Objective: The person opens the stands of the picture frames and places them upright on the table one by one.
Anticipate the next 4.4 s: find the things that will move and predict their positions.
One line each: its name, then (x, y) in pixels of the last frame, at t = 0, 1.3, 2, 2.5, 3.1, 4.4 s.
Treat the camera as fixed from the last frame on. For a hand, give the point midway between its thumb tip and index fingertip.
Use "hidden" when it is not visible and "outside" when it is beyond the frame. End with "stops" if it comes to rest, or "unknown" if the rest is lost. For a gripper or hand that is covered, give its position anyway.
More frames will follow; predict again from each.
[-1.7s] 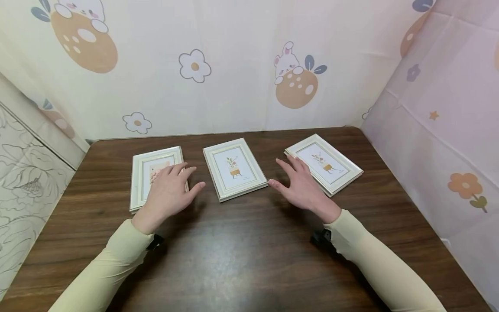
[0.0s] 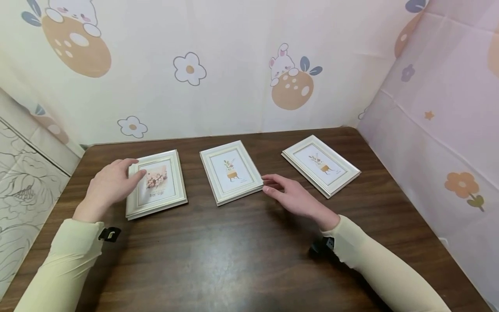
left hand: (147, 166) (135, 162) (140, 164) (141, 165) (140, 162) (131, 147)
right hand: (270, 184) (275, 179) (281, 177) (281, 180) (280, 182) (277, 192)

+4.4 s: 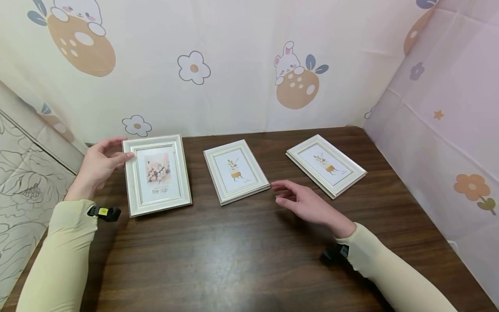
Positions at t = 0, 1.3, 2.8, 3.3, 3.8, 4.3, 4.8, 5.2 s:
white picture frame with pink flower photo: (158, 173) (160, 175) (169, 182) (167, 183) (165, 186) (171, 186) stops
left hand: (135, 146) (132, 146) (143, 143) (142, 140) (143, 135) (151, 133) stops
right hand: (282, 193) (277, 195) (259, 191) (254, 192) (245, 194) (221, 189) (204, 187) (202, 188)

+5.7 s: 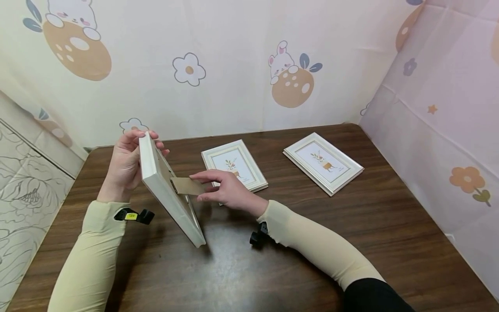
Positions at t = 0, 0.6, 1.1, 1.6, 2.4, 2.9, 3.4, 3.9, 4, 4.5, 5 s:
white picture frame with pink flower photo: (169, 188) (171, 189) (171, 191) (170, 191) (172, 191) (173, 190) (173, 188) (174, 185) (173, 184) (171, 180) (166, 176)
left hand: (151, 137) (153, 142) (153, 143) (154, 142) (154, 144) (156, 145) (154, 144) (150, 144) (150, 144) (143, 143) (139, 141)
right hand: (201, 190) (207, 187) (209, 185) (214, 179) (215, 177) (214, 179) (222, 178) (241, 173) (244, 173) (262, 167) (268, 171)

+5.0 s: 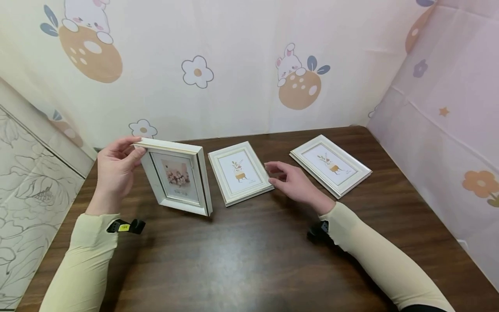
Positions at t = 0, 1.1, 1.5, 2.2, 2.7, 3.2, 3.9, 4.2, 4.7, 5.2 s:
white picture frame with pink flower photo: (175, 177) (164, 163) (161, 161) stops
left hand: (148, 142) (133, 137) (129, 136) (130, 136) (130, 138) (129, 139) (125, 138) (148, 141) (183, 146) (206, 149)
right hand: (274, 173) (268, 188) (267, 193) (268, 194) (270, 192) (278, 178) (286, 172) (287, 171) (286, 173) (282, 180)

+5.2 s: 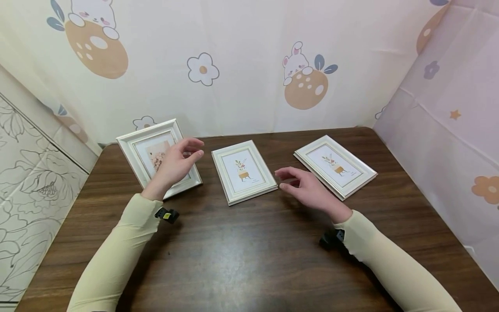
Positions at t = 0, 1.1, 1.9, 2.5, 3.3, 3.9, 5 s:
white picture frame with potted plant print: (244, 172) (243, 171) (249, 175) (250, 177) (253, 176) (255, 174) (251, 171)
left hand: (210, 148) (230, 150) (227, 156) (225, 159) (235, 153) (238, 148) (236, 138)
right hand: (286, 180) (279, 192) (271, 205) (271, 208) (277, 199) (286, 189) (303, 176)

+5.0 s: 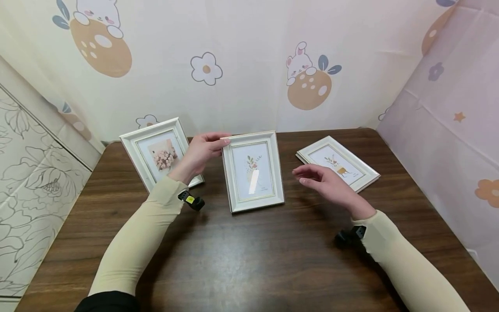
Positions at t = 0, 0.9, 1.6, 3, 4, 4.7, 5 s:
white picture frame with potted plant print: (253, 171) (244, 166) (237, 169) (234, 183) (225, 185) stops
left hand: (238, 138) (226, 134) (219, 134) (216, 141) (205, 134) stops
right hand: (305, 177) (306, 177) (294, 190) (279, 200) (262, 197) (249, 194) (244, 196)

